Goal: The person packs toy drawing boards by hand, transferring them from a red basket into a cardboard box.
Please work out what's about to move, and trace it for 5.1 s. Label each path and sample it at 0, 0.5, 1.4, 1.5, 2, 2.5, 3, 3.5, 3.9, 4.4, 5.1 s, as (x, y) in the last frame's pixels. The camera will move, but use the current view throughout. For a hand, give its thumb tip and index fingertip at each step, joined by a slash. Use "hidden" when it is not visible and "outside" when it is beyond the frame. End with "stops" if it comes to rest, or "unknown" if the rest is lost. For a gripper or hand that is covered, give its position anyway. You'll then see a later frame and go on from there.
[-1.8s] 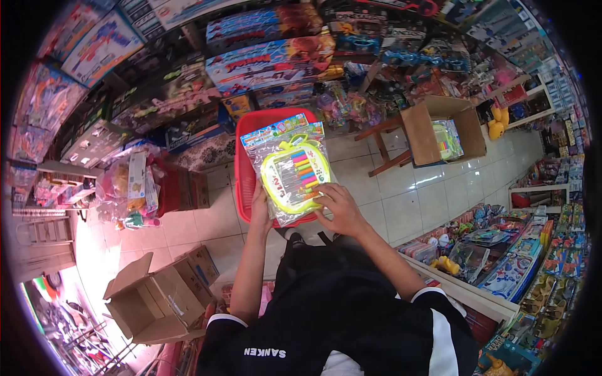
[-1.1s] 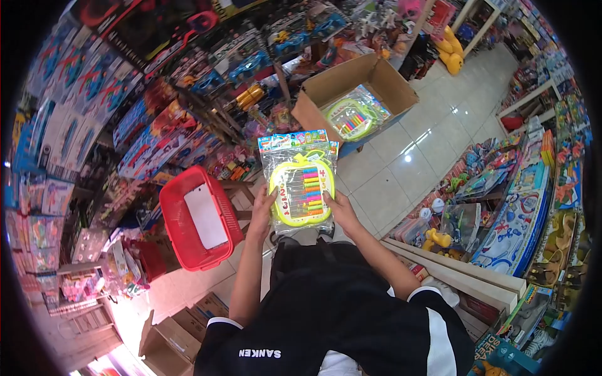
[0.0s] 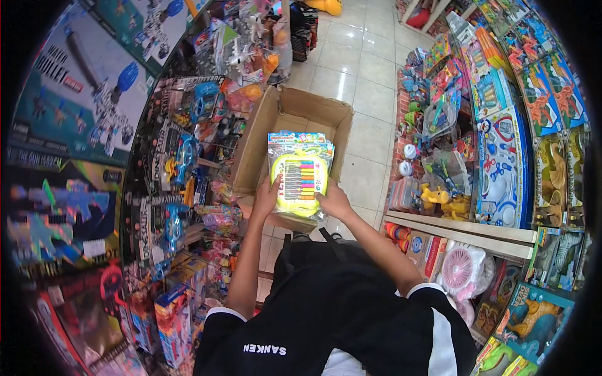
green drawing board on blue card: (254, 336) (254, 336) (254, 336) (254, 336) (254, 336) (254, 336) (254, 336) (254, 328) (249, 349) (245, 369) outside
bagged yellow apple drawing board: hidden hidden hidden hidden hidden hidden hidden hidden (243, 339) (247, 343) (253, 325)
left hand: (280, 178)/(276, 178) (291, 185)/(276, 167) (309, 285)/(308, 288) (327, 310)/(330, 311) (316, 328)/(318, 326) (315, 355)/(318, 352) (259, 369)/(257, 365) (268, 339)/(266, 336) (255, 353)/(256, 343) outside/(253, 371) outside
right hand: (317, 193)/(327, 179) (314, 200)/(322, 194) (363, 227)/(364, 228) (374, 232)/(376, 234) (354, 242)/(356, 241) (292, 300)/(292, 299) (258, 341)/(257, 330) (264, 330)/(266, 310) (259, 351)/(254, 346) (252, 340)/(246, 336) (254, 323)/(254, 316)

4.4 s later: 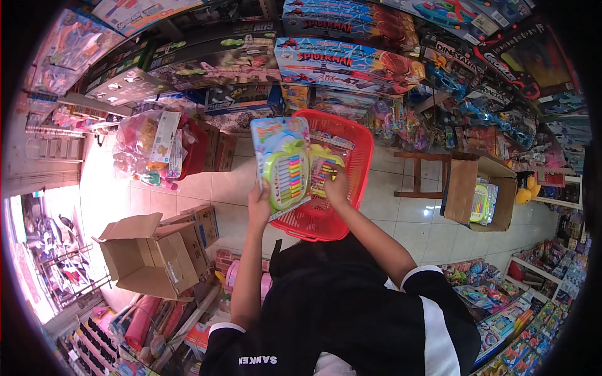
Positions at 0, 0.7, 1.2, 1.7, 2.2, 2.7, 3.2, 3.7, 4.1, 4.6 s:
green drawing board on blue card: (283, 167) (255, 194) (255, 205) (290, 207) (382, 212) (448, 229) hidden hidden hidden hidden
bagged yellow apple drawing board: (325, 167) (316, 167) (332, 176) (335, 212) (412, 241) (462, 256) (473, 241) (495, 214) (486, 208) (502, 215)
cardboard box: (480, 194) (480, 194) (480, 194) (480, 194) (480, 194) (480, 194) (480, 194) (480, 194) (480, 194) (494, 203)
left hand: (268, 182)/(274, 180) (233, 214)/(240, 208) (232, 224)/(242, 218) (287, 221)/(297, 216) (385, 233)/(389, 231) (447, 241)/(444, 241) (465, 235)/(463, 220) (490, 196)/(494, 184) (479, 191)/(483, 181) (488, 192)/(495, 182)
right hand: (327, 173)/(331, 164) (322, 169)/(326, 167) (358, 180)/(351, 177) (362, 211)/(357, 206) (426, 242)/(428, 240) (468, 259)/(463, 254) (472, 248)/(470, 243) (486, 231)/(488, 233) (478, 218)/(480, 227) (479, 236)/(482, 236)

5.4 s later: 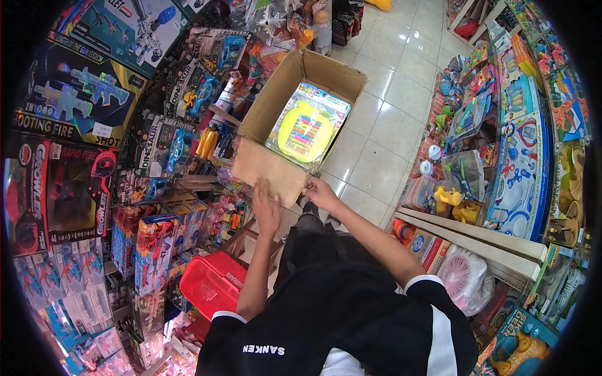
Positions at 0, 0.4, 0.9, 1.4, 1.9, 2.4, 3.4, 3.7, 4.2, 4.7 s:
cardboard box: (301, 125) (301, 120) (304, 112) (307, 115) (312, 113) (315, 114) (301, 116) (307, 114) (319, 102) (299, 110)
left hand: (277, 197)/(265, 182) (268, 168)/(246, 154) (267, 149)/(254, 137) (248, 135)/(249, 137) (241, 126)/(244, 126) (263, 142)/(262, 126) (284, 91)/(279, 79) (332, 58)/(327, 50) (328, 58)/(328, 51) (256, 99)/(251, 91)
right hand: (302, 191)/(304, 189) (309, 179)/(311, 178) (325, 161)/(334, 154) (332, 151)/(336, 155) (348, 158)/(349, 161) (340, 156)/(342, 159) (360, 128)/(363, 129) (373, 110)/(367, 118) (378, 100)/(380, 95) (350, 94)/(351, 88)

